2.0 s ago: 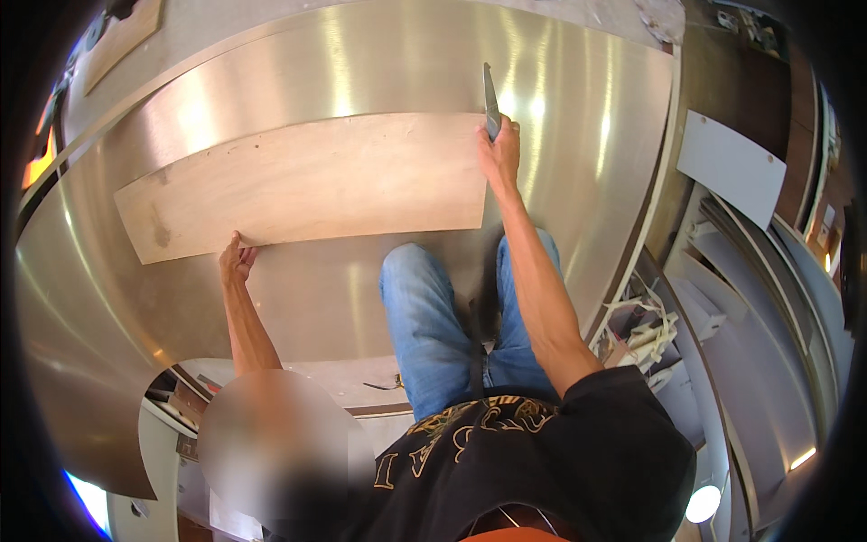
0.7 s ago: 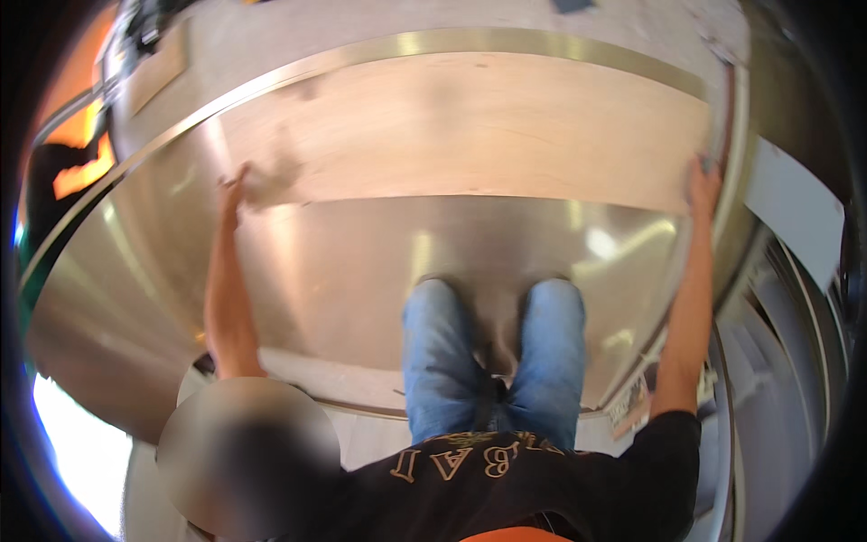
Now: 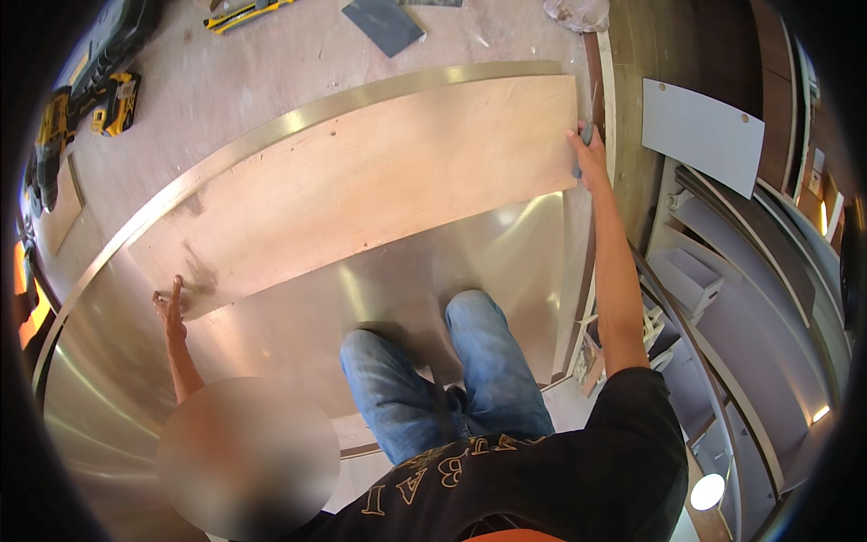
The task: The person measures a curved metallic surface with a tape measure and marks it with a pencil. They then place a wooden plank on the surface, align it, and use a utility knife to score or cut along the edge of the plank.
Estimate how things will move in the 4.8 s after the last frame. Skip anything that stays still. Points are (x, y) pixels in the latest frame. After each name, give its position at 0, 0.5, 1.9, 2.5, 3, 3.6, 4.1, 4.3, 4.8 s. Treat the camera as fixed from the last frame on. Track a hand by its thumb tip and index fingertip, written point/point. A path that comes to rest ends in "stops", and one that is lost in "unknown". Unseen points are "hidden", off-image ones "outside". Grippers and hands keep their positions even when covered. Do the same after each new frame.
long plywood plank: (359, 176) (340, 194) (354, 187) (356, 180) (360, 178) (326, 187) (270, 208) stops
grey utility knife: (585, 138) (586, 140) (593, 141) (590, 139) (590, 139) (432, 140) (441, 121) (442, 119) (443, 109)
left hand: (178, 279)/(158, 293) (185, 281)/(167, 289) (176, 287)/(160, 293) (174, 283)/(155, 296) (175, 282)/(158, 293) (181, 277)/(164, 287) (189, 273)/(166, 287) (190, 273)/(168, 287) (205, 243)/(180, 256)
right hand: (569, 132)/(576, 124) (570, 131)/(576, 125) (575, 141)/(580, 133) (572, 138)/(578, 130) (575, 139)/(582, 132) (402, 161)/(430, 140) (416, 161)/(443, 139) (419, 162)/(445, 138) (424, 154)/(448, 128)

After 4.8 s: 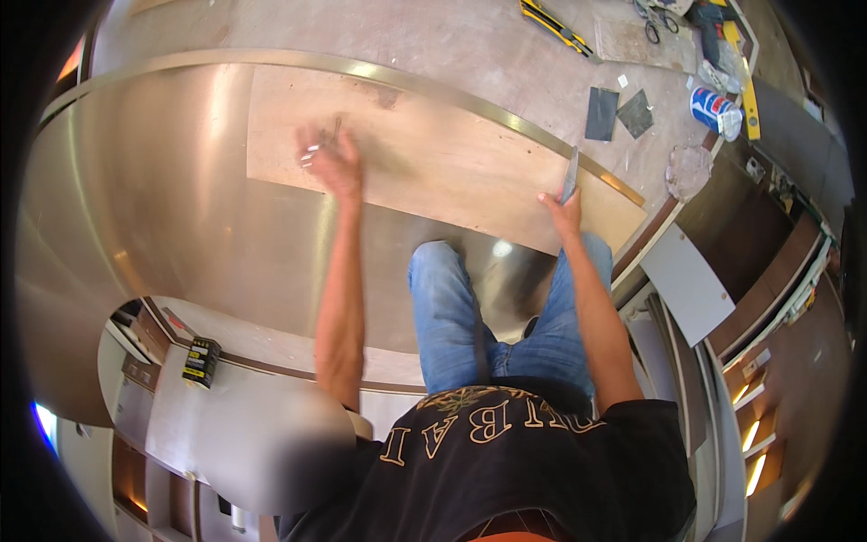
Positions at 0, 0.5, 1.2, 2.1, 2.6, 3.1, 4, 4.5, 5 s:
grey utility knife: (570, 179) (561, 184) (455, 98) (425, 78) (435, 88) (423, 87) (571, 163) (413, 84) (614, 190)
left hand: (342, 130)/(305, 122) (389, 113)/(360, 105) (397, 115)/(370, 104) (387, 113)/(361, 104) (395, 116)/(366, 106) stops
right hand: (540, 196)/(562, 190) (537, 197)/(555, 194) (461, 107)/(464, 97) (443, 84)/(446, 70) (441, 96)/(449, 87) (441, 101)/(447, 91) (547, 153)/(544, 141) (425, 95)/(436, 86) (612, 193)/(612, 180)

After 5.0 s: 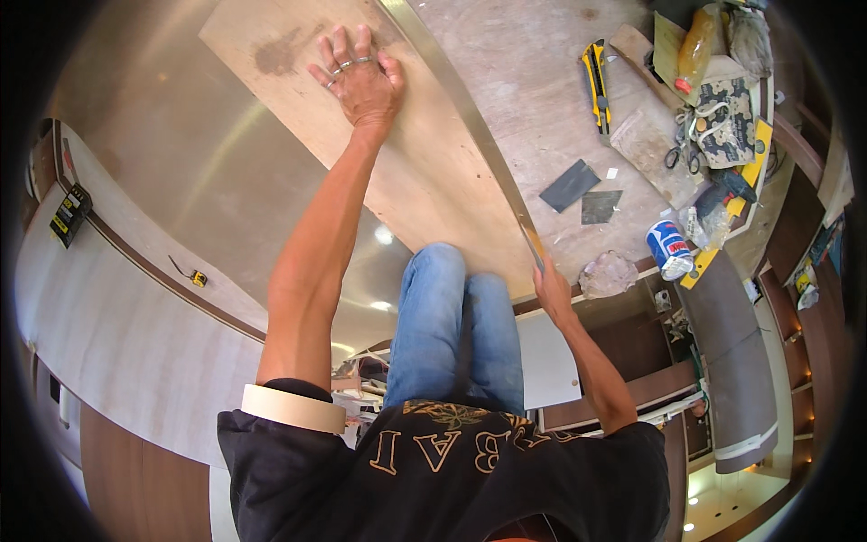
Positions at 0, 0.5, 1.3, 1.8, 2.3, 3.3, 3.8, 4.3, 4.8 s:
grey utility knife: (535, 255) (415, 27) (412, 20) (509, 181) (518, 209) (530, 239) (553, 305) (512, 193) (556, 300)
left hand: (384, 57)/(367, 29) (388, 55)/(370, 26) (391, 57)/(376, 29) (393, 66)/(376, 38) (440, 126)/(426, 98) (431, 116)/(419, 89) (442, 121)/(428, 90) stops
right hand: (531, 257)/(538, 245) (417, 46)/(433, 40) (411, 35)/(428, 29) (506, 193)/(516, 182) (516, 221)/(524, 208) (529, 250)/(537, 243) (550, 307)/(557, 305) (515, 213)/(523, 204) (553, 307)/(560, 304)

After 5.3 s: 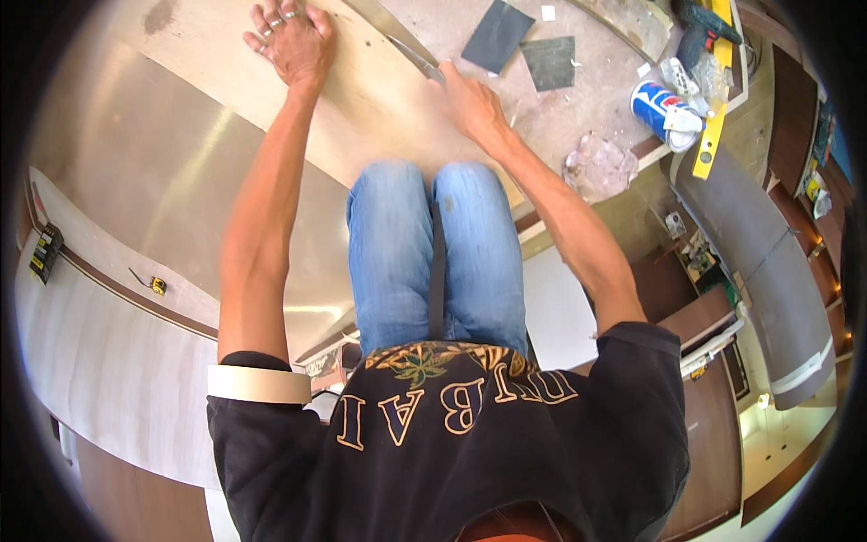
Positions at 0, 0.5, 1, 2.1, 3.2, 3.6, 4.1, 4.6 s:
grey utility knife: (431, 72) (542, 218) (390, 34) (420, 57) (549, 221) (388, 12) (503, 165) (442, 68)
left hand: (314, 11)/outside (310, 13)/outside (314, 13)/outside (313, 14)/outside (313, 14)/outside (312, 14)/outside (311, 15)/outside (346, 48)/outside
right hand: (440, 98)/(451, 88) (542, 229)/(551, 224) (398, 51)/(414, 46) (420, 70)/(435, 61) (551, 231)/(561, 225) (395, 29)/(413, 24) (502, 171)/(509, 160) (416, 73)/(429, 49)

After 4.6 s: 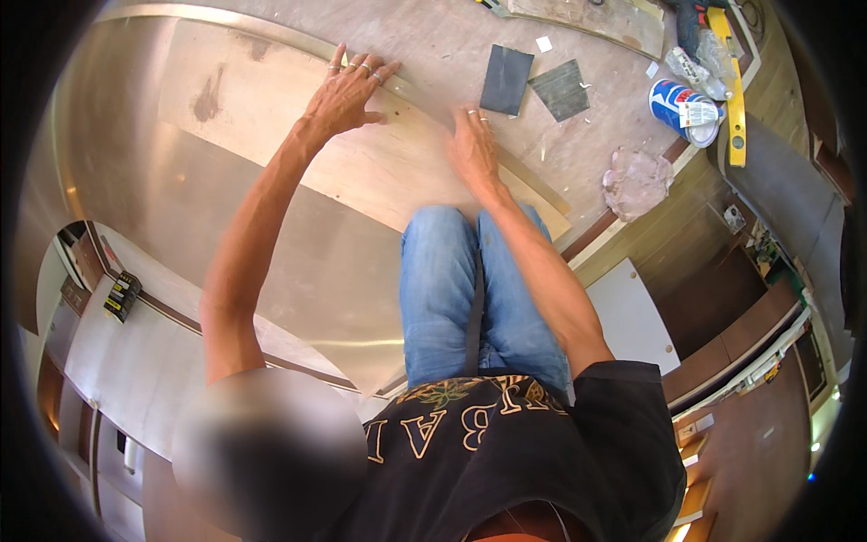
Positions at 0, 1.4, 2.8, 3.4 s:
grey utility knife: (467, 119) (307, 14) outside (383, 75)
long narrow metallic strip: (318, 47) (318, 47) outside (245, 33)
left hand: (382, 114)/(398, 63) (284, 81)/(277, 63) (231, 44)/(212, 39) (424, 141)/(447, 117)
right hand: (446, 128)/(451, 104) (292, 31)/(308, 12) (301, 5)/(324, 0) (367, 102)/(383, 76)

